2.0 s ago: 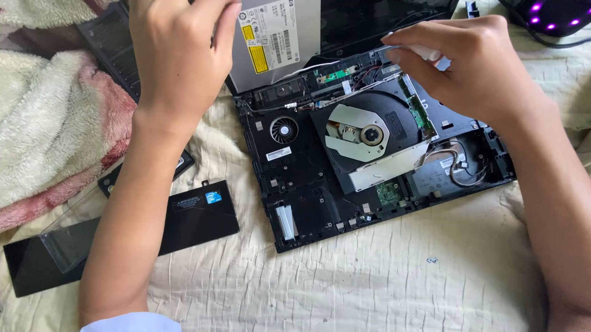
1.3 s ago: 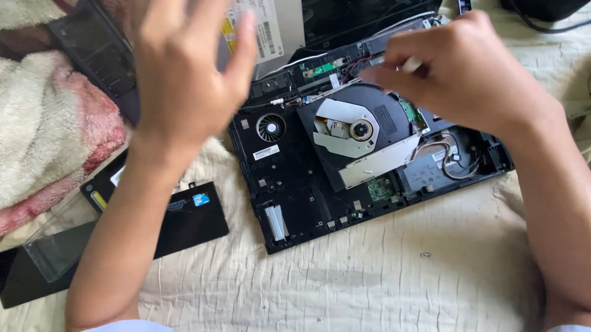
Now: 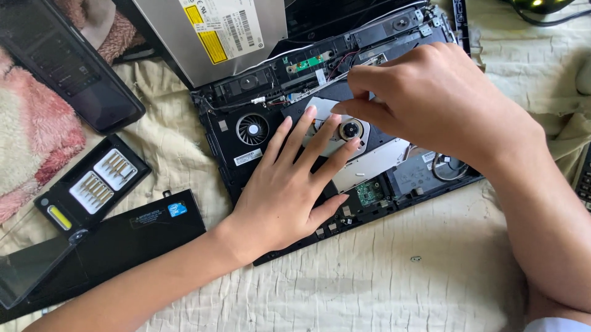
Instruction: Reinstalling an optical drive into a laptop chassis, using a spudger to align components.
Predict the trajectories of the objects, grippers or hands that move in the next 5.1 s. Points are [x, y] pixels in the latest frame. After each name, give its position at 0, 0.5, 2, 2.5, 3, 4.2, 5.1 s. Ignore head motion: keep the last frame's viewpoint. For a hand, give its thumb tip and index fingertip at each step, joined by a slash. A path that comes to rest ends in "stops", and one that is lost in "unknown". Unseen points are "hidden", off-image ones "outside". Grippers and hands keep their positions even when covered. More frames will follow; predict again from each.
right hand: [341, 103]/[383, 103] [340, 102]/[383, 104] [347, 93]/[365, 92] [356, 118]/[335, 86] [345, 98]/[324, 79] [355, 107]/[349, 93] [356, 107]/[344, 92]

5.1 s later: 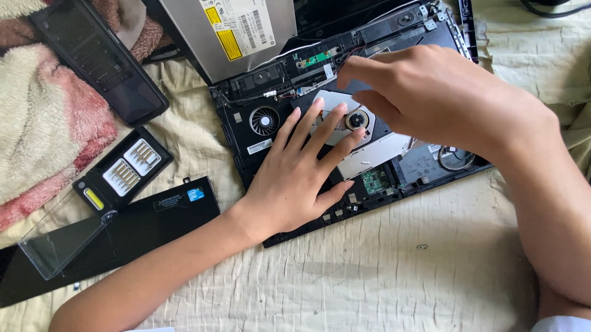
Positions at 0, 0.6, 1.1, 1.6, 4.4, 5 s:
right hand: [361, 94]/[350, 82] [364, 97]/[368, 87] [359, 98]/[365, 87] [374, 99]/[348, 78] [441, 3]/[437, 2] [367, 135]/[375, 122]

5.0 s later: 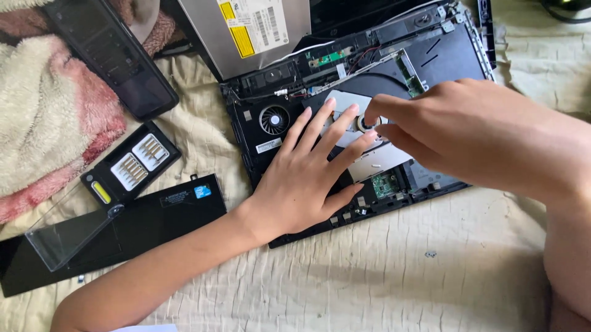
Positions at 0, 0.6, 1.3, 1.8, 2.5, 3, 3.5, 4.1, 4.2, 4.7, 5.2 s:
right hand: [381, 136]/[390, 122] [382, 138]/[381, 126] [377, 122]/[401, 121] [392, 134]/[373, 125] [381, 143]/[377, 127] [383, 139]/[377, 128] [396, 135]/[381, 130] [396, 134]/[381, 129] [377, 135]/[392, 136] [393, 138]/[387, 130] [384, 139]/[381, 129]

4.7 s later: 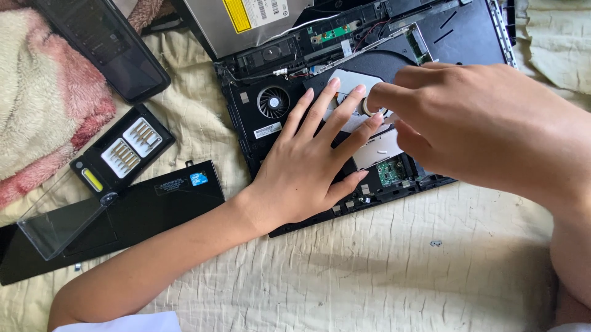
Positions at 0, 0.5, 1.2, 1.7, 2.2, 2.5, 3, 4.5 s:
open optical drive mechanism: [368, 105] [365, 106] [374, 104] [381, 86] [382, 81] [382, 82] [374, 80] [373, 107]
white precision screwdriver: hidden hidden hidden [427, 81] [332, 31] stops
left hand: [370, 173]/[383, 116] [372, 171]/[382, 116] [376, 171]/[372, 115] [375, 155]/[371, 101] [359, 140]/[366, 93] [364, 143]/[368, 97] [363, 147]/[361, 92] [368, 167]/[361, 131]
right hand: [401, 121]/[395, 112] [392, 123]/[388, 111] [394, 110]/[393, 105] [393, 79]/[394, 61] [412, 57]/[407, 55] [395, 94]/[397, 85] [392, 113]/[399, 95] [402, 112]/[395, 102]

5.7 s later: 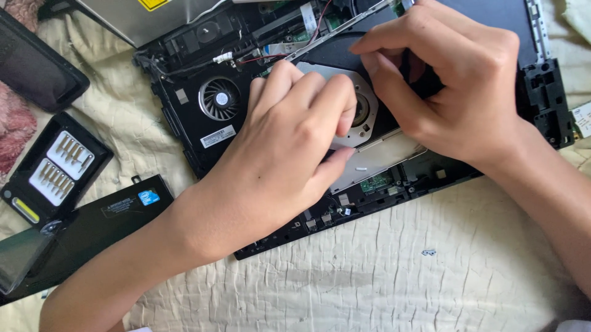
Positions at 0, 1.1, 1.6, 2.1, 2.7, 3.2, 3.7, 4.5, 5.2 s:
open optical drive mechanism: [360, 111] [355, 117] [350, 115] [340, 115] stops
white precision screwdriver: outside outside outside [306, 41] [386, 129] [374, 140] [358, 153] stops
left hand: [344, 152]/[334, 135] [338, 154]/[324, 136] [334, 156]/[322, 128] [324, 156]/[315, 126] [330, 158]/[316, 130] [345, 158]/[314, 128] [337, 160]/[317, 129] [323, 159]/[315, 128] [328, 158]/[322, 128]
right hand: [376, 42]/[362, 54] [361, 19]/[352, 15] [279, 1]/outside unknown

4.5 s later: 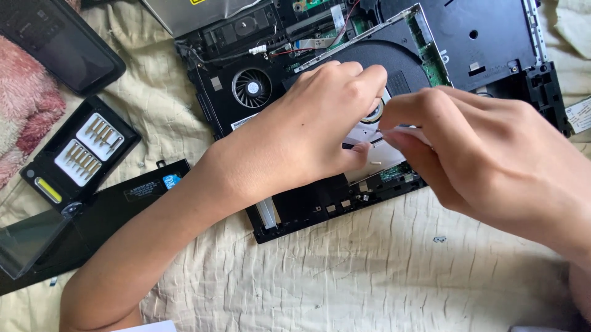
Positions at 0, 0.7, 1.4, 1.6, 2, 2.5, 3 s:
open optical drive mechanism: [373, 111] [374, 111] [372, 109] [371, 110] [372, 111] [363, 100] [362, 100]
white precision screwdriver: [412, 134] [410, 135] [403, 139] [400, 140] [411, 134] [414, 126] [421, 109]
left hand: [357, 150]/[355, 120] [363, 148]/[361, 119] [355, 149]/[355, 121] [359, 150]/[356, 120] [358, 149]/[356, 119] [362, 131]/[353, 102] [368, 125]/[344, 103]
right hand: [395, 132]/[401, 122] [386, 137]/[397, 111] [396, 133]/[386, 129] [396, 139]/[391, 131] [391, 143]/[402, 123] [384, 130]/[399, 118] [389, 112]/[394, 107]

